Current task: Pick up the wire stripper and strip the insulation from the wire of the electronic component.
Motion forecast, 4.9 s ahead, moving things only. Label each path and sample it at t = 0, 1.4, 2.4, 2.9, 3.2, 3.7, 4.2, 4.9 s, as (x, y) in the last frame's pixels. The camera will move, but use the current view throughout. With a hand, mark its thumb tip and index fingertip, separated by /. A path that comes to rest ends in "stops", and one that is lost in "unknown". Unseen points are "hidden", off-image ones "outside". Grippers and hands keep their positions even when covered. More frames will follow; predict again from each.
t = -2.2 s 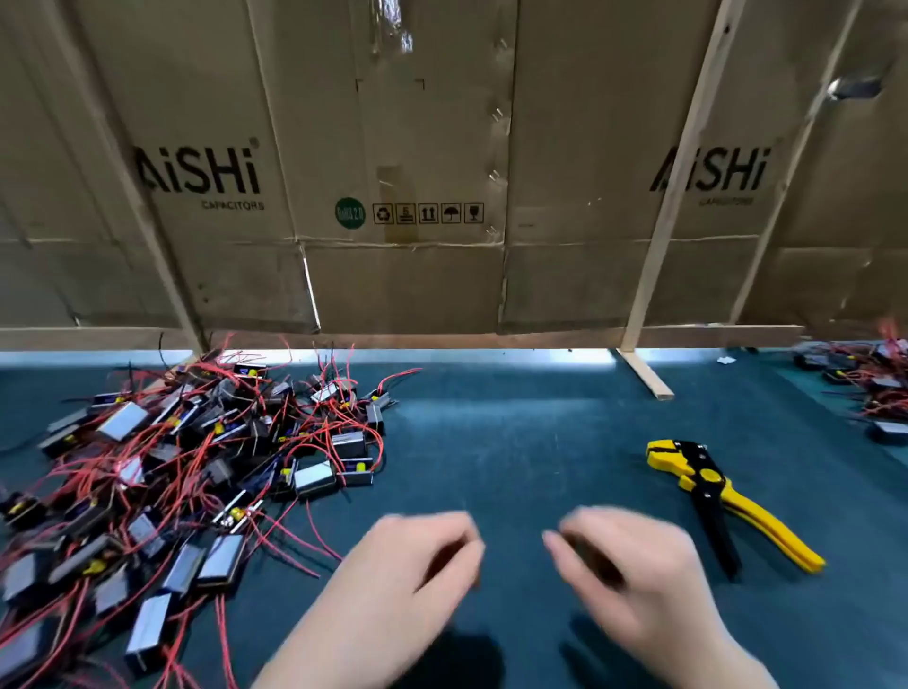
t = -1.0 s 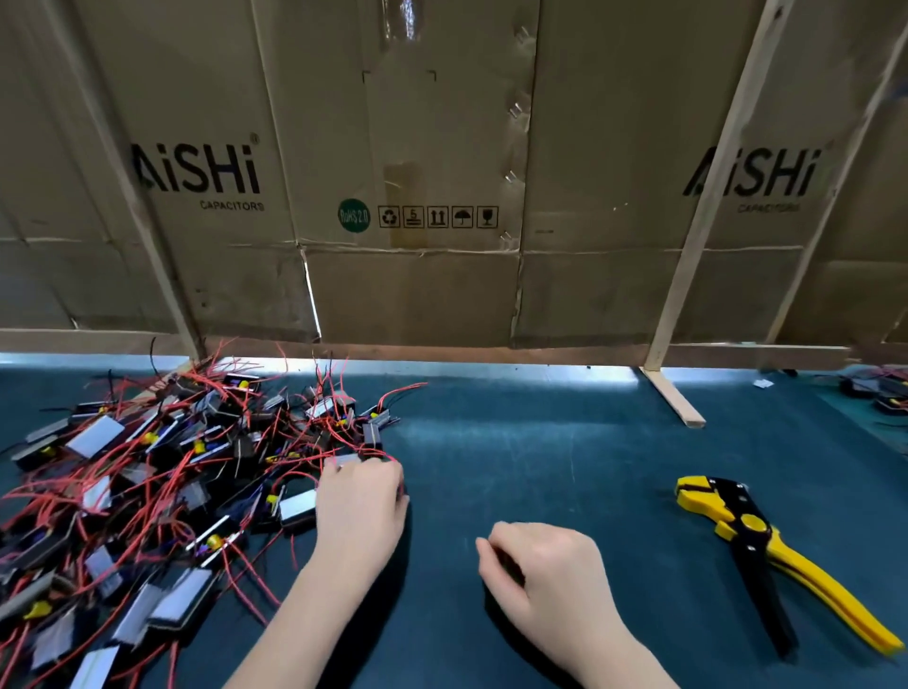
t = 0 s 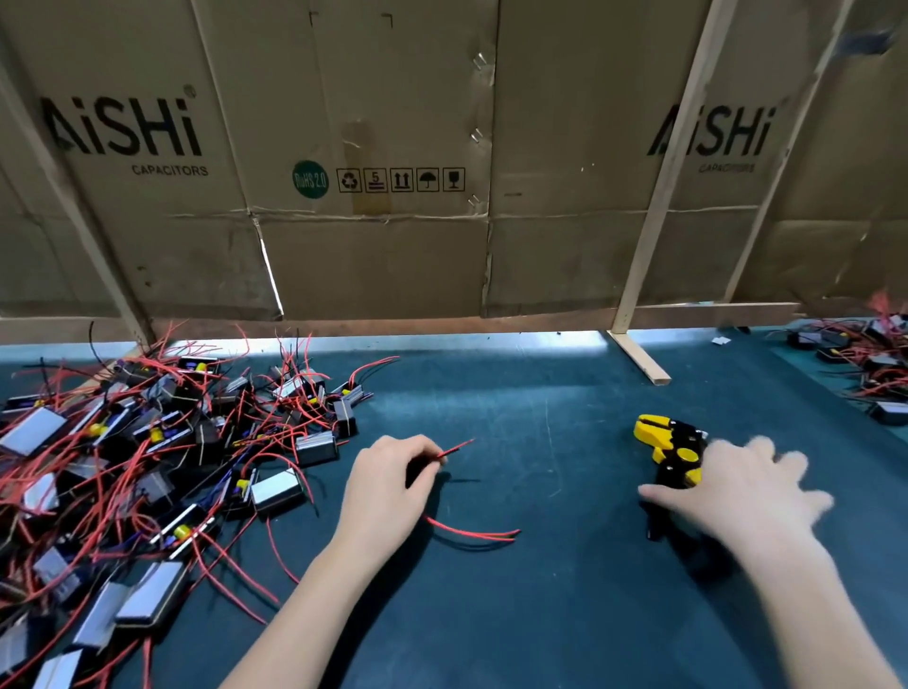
yellow and black wire stripper: (687, 460) (568, 400) (525, 430) (527, 434) (555, 420) (524, 440) (521, 446) (575, 405)
black module with red wires: (418, 476) (418, 501) (427, 523) (425, 524) (420, 519) (428, 513) (434, 516) (434, 508)
left hand: (436, 463)/(446, 460) (433, 443)/(435, 451) (446, 459)/(450, 471) (455, 462)/(460, 476) (455, 473)/(457, 478) (448, 465)/(445, 463) (448, 466)/(444, 462) (444, 460)/(440, 472)
right hand: (636, 481)/(703, 474) (536, 461)/(550, 424) (535, 464)/(574, 454) (539, 468)/(583, 464) (558, 448)/(604, 431) (529, 473)/(572, 457) (530, 480)/(573, 477) (565, 431)/(610, 418)

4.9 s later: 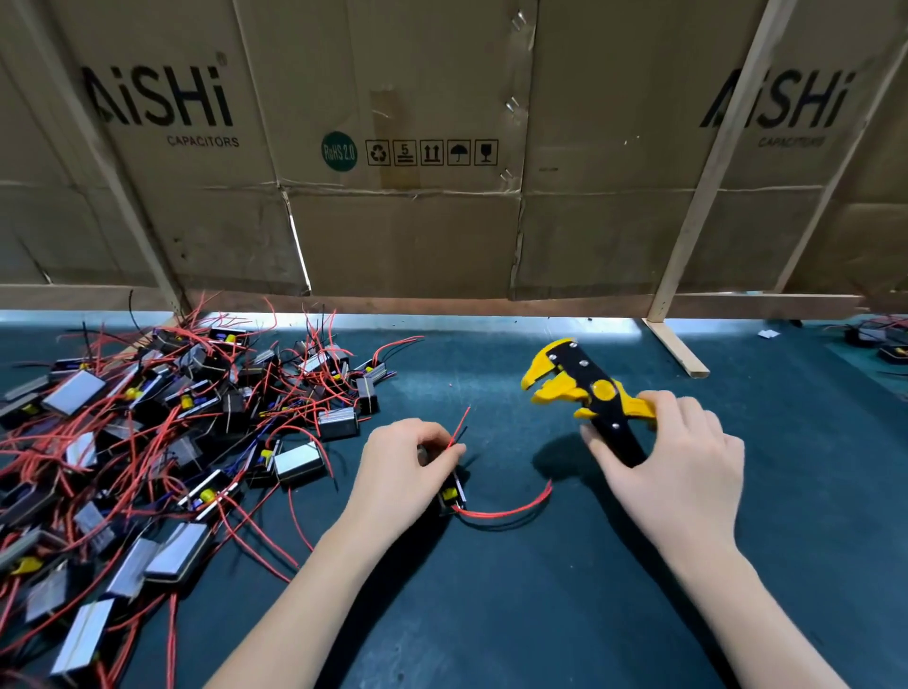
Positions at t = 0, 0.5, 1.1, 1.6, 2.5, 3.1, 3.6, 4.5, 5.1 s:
yellow and black wire stripper: (603, 395) (598, 391) (672, 384) (628, 386) (593, 406) (551, 422) (539, 429) (543, 431) (568, 419)
black module with red wires: (451, 490) hidden hidden (662, 405) stops
black module with red wires: (298, 463) (314, 452) (334, 439) (470, 472) (482, 491) (484, 507) (484, 507) (475, 507) (476, 505)
left hand: (463, 443)/(459, 455) (417, 411)/(398, 423) (353, 457)/(361, 422) (438, 475)/(472, 448) (459, 438)/(460, 437) (474, 448)/(453, 438) (468, 445)/(449, 442) (474, 460)/(470, 470) (460, 462)/(454, 459)
right hand: (591, 421)/(640, 410) (571, 430)/(593, 412) (639, 406)/(677, 419) (598, 418)/(626, 422) (580, 442)/(626, 435) (548, 457)/(592, 437) (547, 462)/(591, 446) (553, 468)/(600, 466) (564, 452)/(614, 438)

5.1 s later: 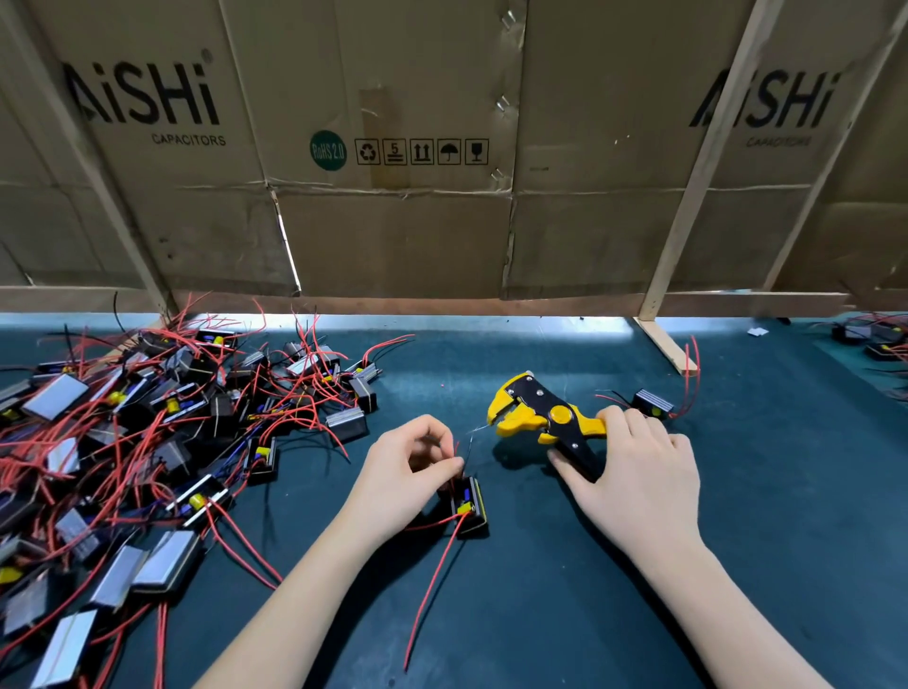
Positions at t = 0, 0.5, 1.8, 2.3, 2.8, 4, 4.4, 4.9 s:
yellow and black wire stripper: (560, 419) (621, 385) (565, 414) (543, 429) (538, 431) (625, 382) (546, 423) (670, 368)
black module with red wires: (468, 507) (465, 513) (463, 501) (463, 505) (462, 504) (722, 466) stops
black module with red wires: (261, 459) (261, 459) (261, 459) (261, 459) (261, 459) (261, 459) (336, 461) (435, 463)
left hand: (452, 463)/(446, 461) (466, 474)/(469, 478) (470, 461)/(477, 476) (468, 458)/(473, 485) (465, 458)/(468, 484) (439, 433)/(445, 377) (280, 456)/(258, 433) (438, 478)/(465, 442)
right hand: (556, 452)/(606, 438) (568, 443)/(581, 427) (565, 453)/(612, 437) (555, 464)/(600, 449) (547, 464)/(596, 459) (590, 409)/(625, 405) (533, 464)/(565, 451) (648, 396)/(702, 396)

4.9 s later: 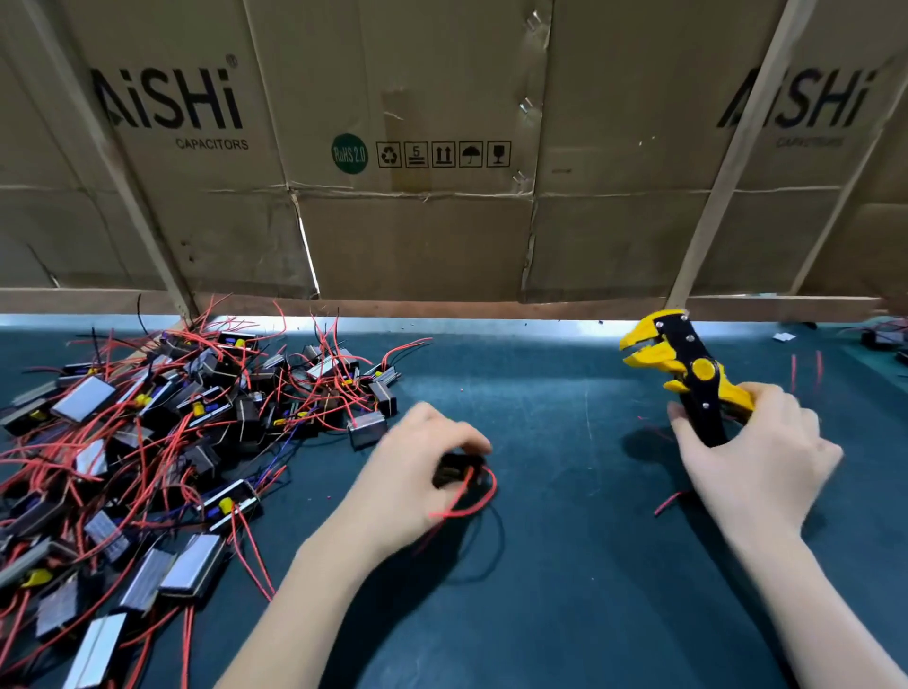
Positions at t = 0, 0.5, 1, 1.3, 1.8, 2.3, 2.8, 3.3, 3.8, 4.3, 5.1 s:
yellow and black wire stripper: (699, 375) (617, 400) (602, 407) (594, 411) (576, 421) (572, 422) (562, 429) (561, 433) (576, 423) (574, 423) (563, 430)
black module with red wires: (460, 470) (484, 490) (484, 533) (484, 558) (491, 554) (478, 563) (476, 565) (468, 568) (467, 566) (487, 541) (480, 543)
left hand: (462, 485)/(490, 449) (468, 441)/(453, 468) (475, 431)/(489, 457) (485, 444)/(487, 452) (475, 444)/(481, 448) (483, 448)/(494, 464) (481, 450)/(486, 465) (478, 455)/(485, 469) (480, 442)/(488, 469) (475, 431)/(485, 459) (477, 436)/(477, 465)
right hand: (677, 403)/(734, 404) (598, 435)/(640, 418) (592, 444)/(636, 427) (591, 449)/(637, 429) (576, 459)/(624, 439) (573, 458)/(622, 441) (569, 459)/(612, 453) (566, 467)/(613, 464) (580, 452)/(628, 434) (573, 455)/(618, 435) (566, 460)/(612, 458)

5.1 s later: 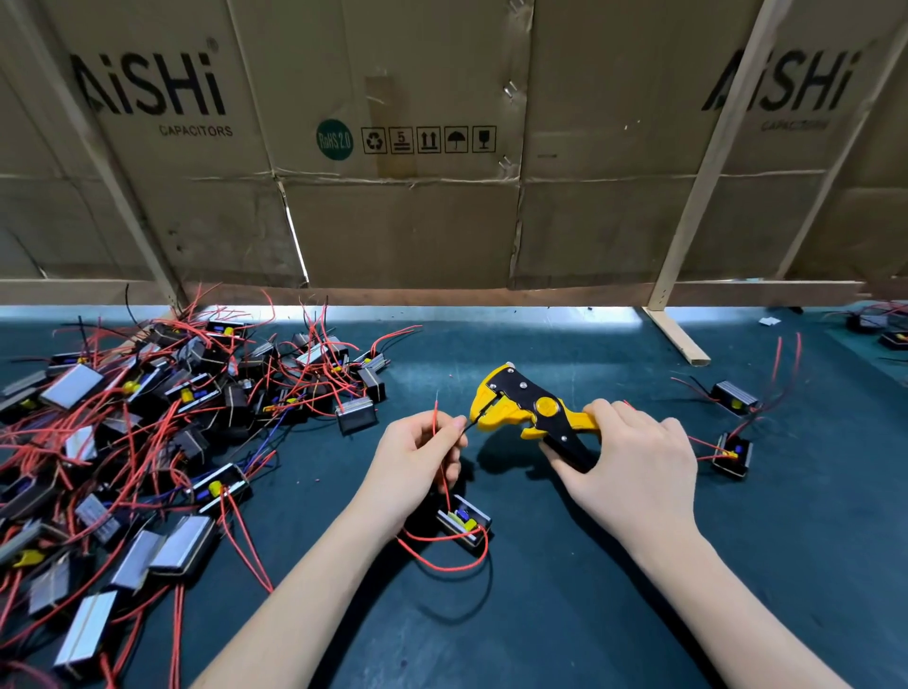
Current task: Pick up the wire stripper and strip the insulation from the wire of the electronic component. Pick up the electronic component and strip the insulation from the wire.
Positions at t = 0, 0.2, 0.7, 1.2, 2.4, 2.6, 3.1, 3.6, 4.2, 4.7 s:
yellow and black wire stripper: (546, 412) (546, 412) (568, 393) (643, 366) (598, 392) (592, 388) (600, 385) (609, 380) (609, 382) (584, 396)
black module with red wires: (464, 521) (466, 523) (467, 522) hidden (699, 421) stops
black module with red wires: (356, 415) (356, 415) (356, 415) (356, 415) (356, 415) (356, 415) (356, 415) (356, 415) (494, 456) (486, 447)
black module with red and blue wires: hidden hidden hidden hidden (432, 467) (429, 467) (396, 427) (296, 444) stops
left hand: (462, 419)/(462, 447) (464, 421)/(463, 449) (467, 417)/(463, 444) (522, 482)/(538, 415) (383, 452)/(422, 463) (393, 410)/(393, 420) (379, 403)/(378, 403) (477, 435)/(512, 374) (499, 459)/(502, 421) (465, 460)/(490, 424)
right hand: (549, 441)/(594, 438) (550, 446)/(596, 446) (565, 416)/(618, 404) (612, 388)/(659, 385) (577, 429)/(607, 420) (570, 428)/(601, 416) (575, 423)/(602, 417) (580, 414)/(608, 412) (579, 416)/(608, 413) (556, 432)/(585, 430)

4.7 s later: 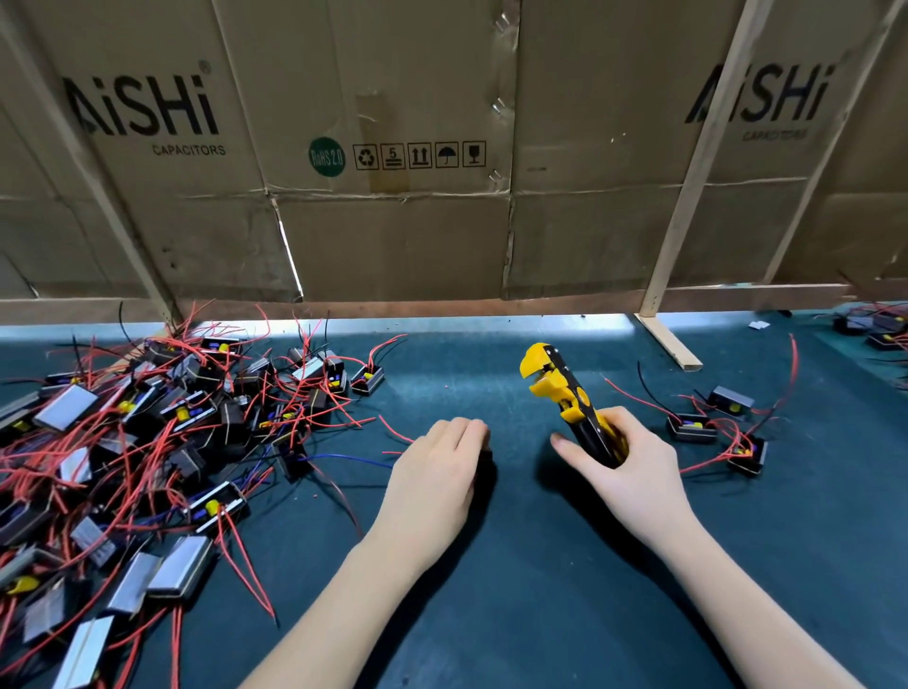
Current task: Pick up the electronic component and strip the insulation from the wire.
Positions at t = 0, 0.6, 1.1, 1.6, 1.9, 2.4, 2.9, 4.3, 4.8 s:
yellow and black wire stripper: (579, 405) (577, 404) (579, 404) (566, 412) (564, 416) (545, 432) (544, 431) (564, 421) (542, 437)
black module with red wires: (484, 457) (493, 480) (509, 523) (503, 500) (477, 478) (473, 509) (474, 506) (474, 513) (476, 513)
left hand: (463, 471)/(487, 435) (484, 450)/(480, 468) (501, 491)/(489, 504) (477, 476)/(473, 479) (468, 442)/(472, 450) (473, 468)/(477, 481) (470, 465)/(475, 480) (478, 476)/(473, 486) (479, 474)/(475, 486)
right hand: (552, 442)/(580, 438) (554, 442)/(580, 438) (554, 442)/(580, 438) (545, 455)/(569, 442) (549, 455)/(580, 438) (552, 465)/(593, 443) (553, 467)/(593, 440) (567, 449)/(611, 430) (551, 461)/(595, 446)

